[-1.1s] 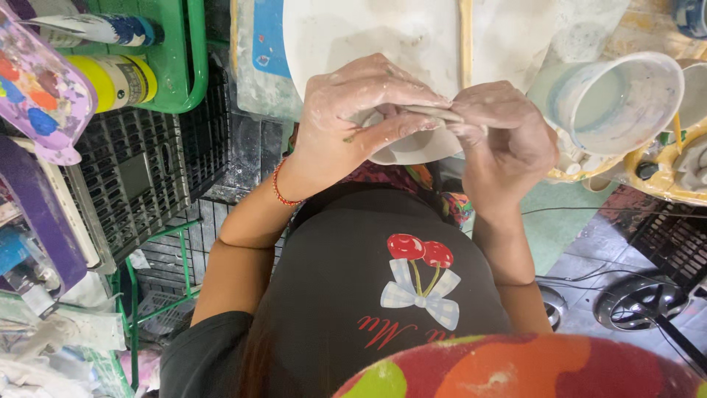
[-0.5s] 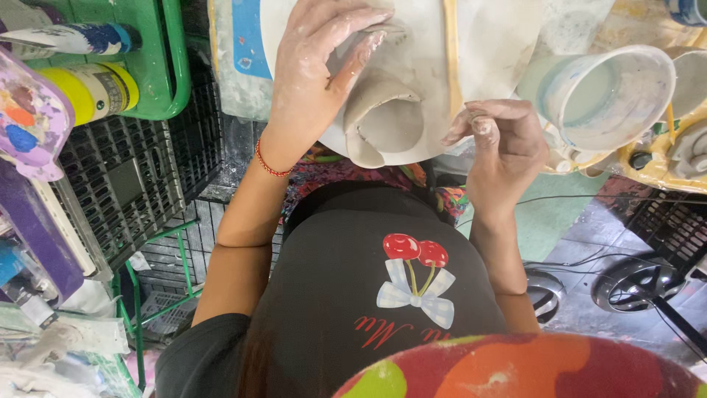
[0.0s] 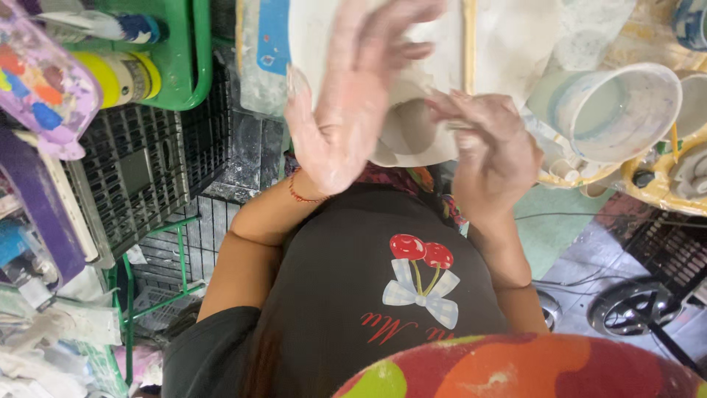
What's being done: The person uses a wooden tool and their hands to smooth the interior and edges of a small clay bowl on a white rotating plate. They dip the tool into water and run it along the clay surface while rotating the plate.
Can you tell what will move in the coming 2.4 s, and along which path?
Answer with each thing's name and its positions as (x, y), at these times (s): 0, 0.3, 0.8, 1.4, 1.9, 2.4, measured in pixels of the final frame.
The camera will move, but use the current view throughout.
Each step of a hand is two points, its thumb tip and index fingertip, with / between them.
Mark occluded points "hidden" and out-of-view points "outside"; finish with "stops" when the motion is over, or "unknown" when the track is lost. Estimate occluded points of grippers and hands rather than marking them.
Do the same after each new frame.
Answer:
small pinch of clay: (418, 130) (374, 129) hidden hidden hidden hidden
left hand: (303, 81)/(364, 3) (300, 28)/outside (285, 28)/outside (298, 25)/outside (297, 9)/outside outside
right hand: (453, 129)/(461, 112) (374, 148)/(383, 122) (346, 210)/(367, 100) (318, 224)/(351, 86) (333, 220)/(357, 92) (337, 200)/(375, 72)

